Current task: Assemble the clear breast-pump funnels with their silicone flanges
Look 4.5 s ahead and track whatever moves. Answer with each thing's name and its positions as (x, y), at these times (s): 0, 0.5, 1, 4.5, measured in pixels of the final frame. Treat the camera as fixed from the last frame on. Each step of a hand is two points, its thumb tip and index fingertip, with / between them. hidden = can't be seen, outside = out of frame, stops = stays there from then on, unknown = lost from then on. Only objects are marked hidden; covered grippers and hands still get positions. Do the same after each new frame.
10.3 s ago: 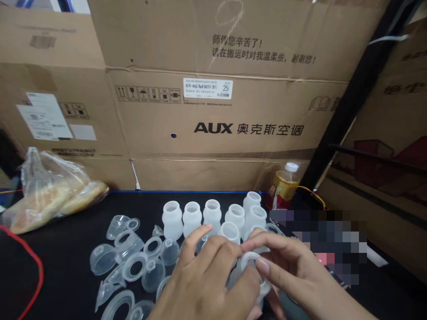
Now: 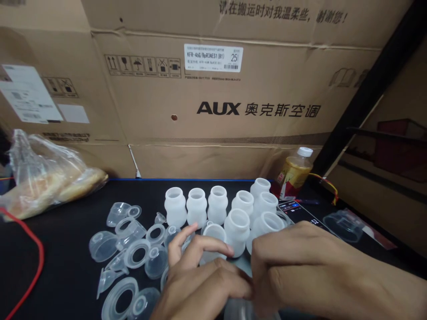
clear silicone nipple insert: (247, 311) (256, 311) (256, 311) (260, 316)
translucent screw collar ring: (240, 310) (252, 308) (251, 308) (255, 319)
left hand: (241, 300)/(249, 291) (246, 307)/(249, 287) (233, 277)/(249, 287) (237, 284)/(245, 278)
right hand: outside/(244, 286) (262, 250)/(265, 238) (299, 243)/(312, 244) unknown

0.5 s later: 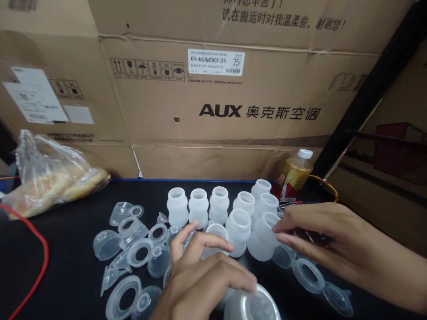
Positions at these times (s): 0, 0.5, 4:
translucent screw collar ring: (252, 305) (252, 305) (256, 315)
left hand: (247, 303)/(250, 286) (234, 275)/(250, 285) (238, 283)/(246, 276)
right hand: (263, 249)/(265, 237) (299, 243)/(311, 244) unknown

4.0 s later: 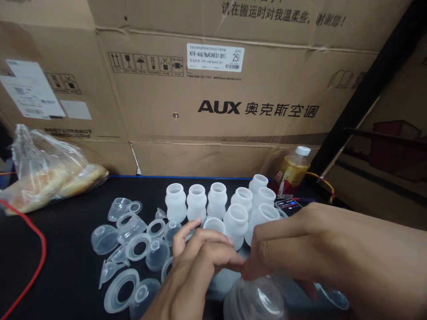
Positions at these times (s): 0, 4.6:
left hand: (235, 275)/(243, 268) (206, 248)/(228, 257)

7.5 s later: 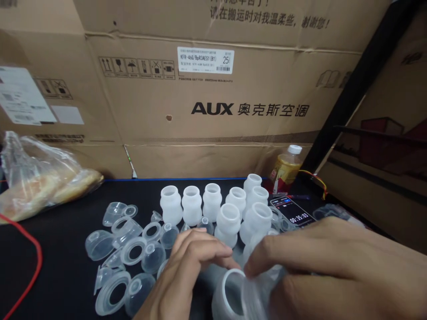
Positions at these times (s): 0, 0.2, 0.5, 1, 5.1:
clear silicone nipple insert: hidden (247, 299) (243, 299) (238, 299) (235, 301)
translucent screw collar ring: hidden (243, 302) (241, 302) (237, 302) (234, 303)
clear dome cap: hidden (251, 297) (247, 297) (240, 298) (236, 300)
frosted white plastic bottle: (230, 296) (227, 301) stops
left hand: (224, 295)/(231, 258) outside/(225, 251) outside/(226, 253) (234, 299)/(237, 258) outside/(234, 256)

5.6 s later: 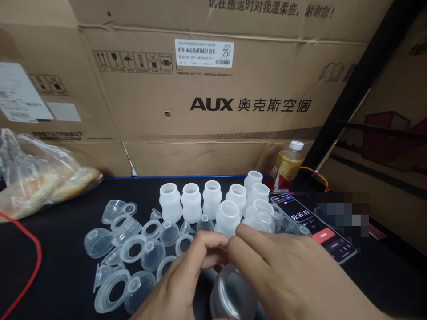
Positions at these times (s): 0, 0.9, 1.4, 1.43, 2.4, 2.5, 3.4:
left hand: outside/(232, 245) outside/(231, 248) outside/(232, 246) outside/(232, 247) outside/(232, 244) outside/(233, 244) (232, 319)/(230, 246)
right hand: (224, 279)/(225, 263) (203, 269)/(223, 247) (226, 269)/(233, 270) (226, 270)/(232, 267) (224, 299)/(223, 277) (219, 279)/(221, 260) unknown

